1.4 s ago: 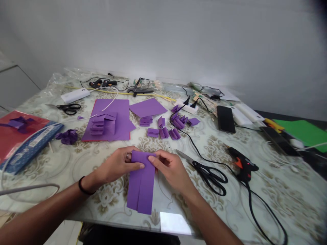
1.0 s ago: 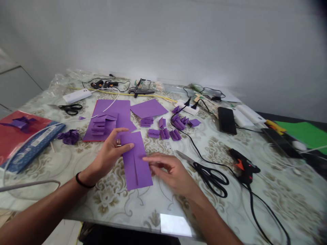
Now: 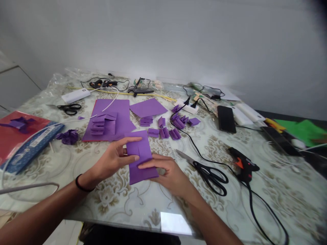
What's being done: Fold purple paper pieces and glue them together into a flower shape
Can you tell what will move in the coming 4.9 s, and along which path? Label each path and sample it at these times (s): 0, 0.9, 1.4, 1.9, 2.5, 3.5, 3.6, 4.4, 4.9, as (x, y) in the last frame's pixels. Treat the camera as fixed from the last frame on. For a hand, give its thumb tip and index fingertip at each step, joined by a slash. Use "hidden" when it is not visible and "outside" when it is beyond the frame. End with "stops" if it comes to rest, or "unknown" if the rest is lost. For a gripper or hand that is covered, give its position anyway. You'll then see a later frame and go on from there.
folded purple paper strip: (140, 158) (144, 152) (144, 151) (142, 154) (139, 152) (143, 149) (143, 149) (143, 152) (143, 153)
left hand: (141, 157)/(142, 139) (145, 165)/(148, 140) (143, 160)/(146, 143) (136, 148)/(140, 140) (138, 148)/(137, 145) (143, 153)/(143, 159) stops
right hand: (141, 174)/(137, 168) (147, 161)/(148, 151) (150, 155)/(153, 148) (147, 158)/(147, 161) (148, 160)/(148, 163) (151, 155)/(152, 156) (151, 155)/(152, 156) (151, 155)/(152, 159) (149, 156)/(151, 159)

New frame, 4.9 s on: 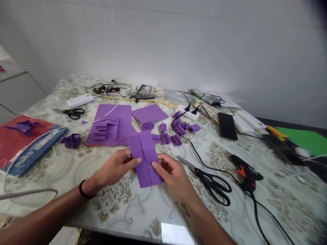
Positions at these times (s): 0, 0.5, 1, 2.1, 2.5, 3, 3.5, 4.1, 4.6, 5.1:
folded purple paper strip: (145, 159) (142, 168) (141, 170) (137, 187) (137, 187) (137, 187) (137, 187) (136, 182) (145, 162) (144, 171)
purple origami model with pleats: (107, 129) (106, 129) (105, 134) (150, 122) (165, 120) (166, 113) (128, 113) (112, 127) stops
left hand: (143, 159)/(143, 165) (105, 132)/(104, 132) (100, 144)/(102, 139) (123, 132)/(143, 139) (140, 119)/(170, 126) (134, 119)/(162, 126) (110, 112)/(120, 115) (126, 162)/(125, 152) (146, 157)/(140, 135) (149, 166)/(148, 153)
right hand: (151, 162)/(153, 165) (149, 166)/(147, 154) (148, 169)/(144, 158) (157, 118)/(162, 100) (181, 101)/(178, 93) (174, 113)/(183, 95) (172, 133)/(167, 130) (145, 175)/(144, 159) (156, 157)/(157, 145) (159, 156)/(155, 151)

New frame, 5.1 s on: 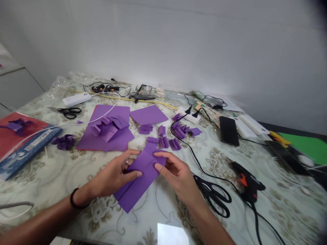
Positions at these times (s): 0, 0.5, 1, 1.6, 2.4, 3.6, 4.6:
folded purple paper strip: (138, 178) (136, 182) (147, 158) (137, 168) (152, 169) (145, 188) (150, 165)
left hand: (143, 172)/(144, 157) (141, 176)/(147, 165) (135, 161)/(136, 149) (134, 156)/(135, 161) (148, 176)/(147, 159) (145, 168)/(147, 171) (136, 176)/(140, 154)
right hand: (155, 162)/(152, 156) (158, 173)/(152, 159) (167, 156)/(168, 155) (153, 170)/(154, 154) (155, 169)/(156, 165) (152, 168)/(150, 174) (165, 178)/(166, 173)

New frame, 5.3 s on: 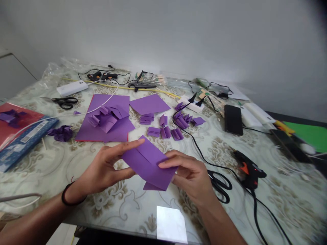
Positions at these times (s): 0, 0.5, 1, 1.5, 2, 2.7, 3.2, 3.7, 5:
folded purple paper strip: (150, 163) (151, 161) (149, 154) (150, 155) (154, 149) (149, 150) (150, 153) (150, 151) (152, 150)
left hand: (139, 169)/(145, 143) (140, 170)/(149, 162) (140, 162)/(137, 162) (138, 159)/(124, 163) (133, 144)/(127, 143) (134, 155)/(131, 156) (133, 156)/(130, 161) (132, 151)/(121, 153) (131, 152)/(130, 151)
right hand: (162, 176)/(160, 165) (162, 169)/(160, 167) (163, 162)/(162, 165) (165, 160)/(173, 166) (168, 153)/(175, 160) (165, 156)/(167, 158) (165, 156)/(170, 165) (164, 155)/(168, 163) (169, 158)/(172, 162)

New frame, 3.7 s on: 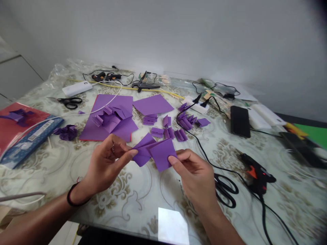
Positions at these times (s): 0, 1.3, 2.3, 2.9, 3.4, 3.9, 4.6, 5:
folded purple paper strip: (154, 151) (156, 151) (147, 165) (155, 184) (153, 187) (149, 181) (148, 175) (147, 174)
left hand: (135, 152)/(124, 153) (134, 152)/(133, 151) (139, 168)/(143, 168) (139, 179)/(154, 169) (142, 183)/(150, 180) (142, 184)/(156, 168) (143, 177)/(153, 168) (142, 175)/(151, 169)
right hand: (168, 156)/(172, 164) (172, 159)/(176, 163) (164, 170)/(165, 174) (159, 176)/(160, 175) (168, 181)/(164, 173) (166, 177)/(166, 173) (170, 180)/(173, 178) (172, 180)/(178, 182)

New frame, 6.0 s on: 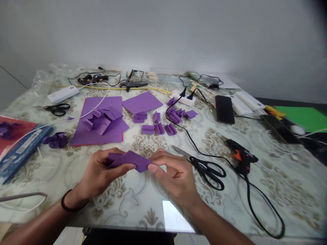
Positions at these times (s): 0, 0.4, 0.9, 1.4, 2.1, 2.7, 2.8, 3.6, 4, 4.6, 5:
folded purple paper strip: (130, 161) (132, 155) (135, 154) (141, 151) (140, 156) (140, 158) (140, 160) (141, 157) (142, 157) (147, 156) (149, 152)
left hand: (136, 165)/(129, 166) (137, 161)/(133, 162) (135, 156)/(134, 158) (136, 157)/(134, 160) (134, 156)/(127, 169) (136, 160)/(115, 167) (136, 161)/(117, 168) (138, 165)/(137, 170) (139, 164)/(139, 171) (135, 160)/(142, 168) (130, 155)/(132, 163)
right hand: (148, 164)/(145, 171) (143, 160)/(143, 165) (143, 158)/(145, 162) (143, 157)/(142, 158) (141, 160)/(139, 159) (140, 162)/(141, 164) (139, 165)/(145, 170) (138, 165)/(140, 165) (139, 162)/(144, 168) (143, 160)/(146, 163) (147, 156)/(151, 162)

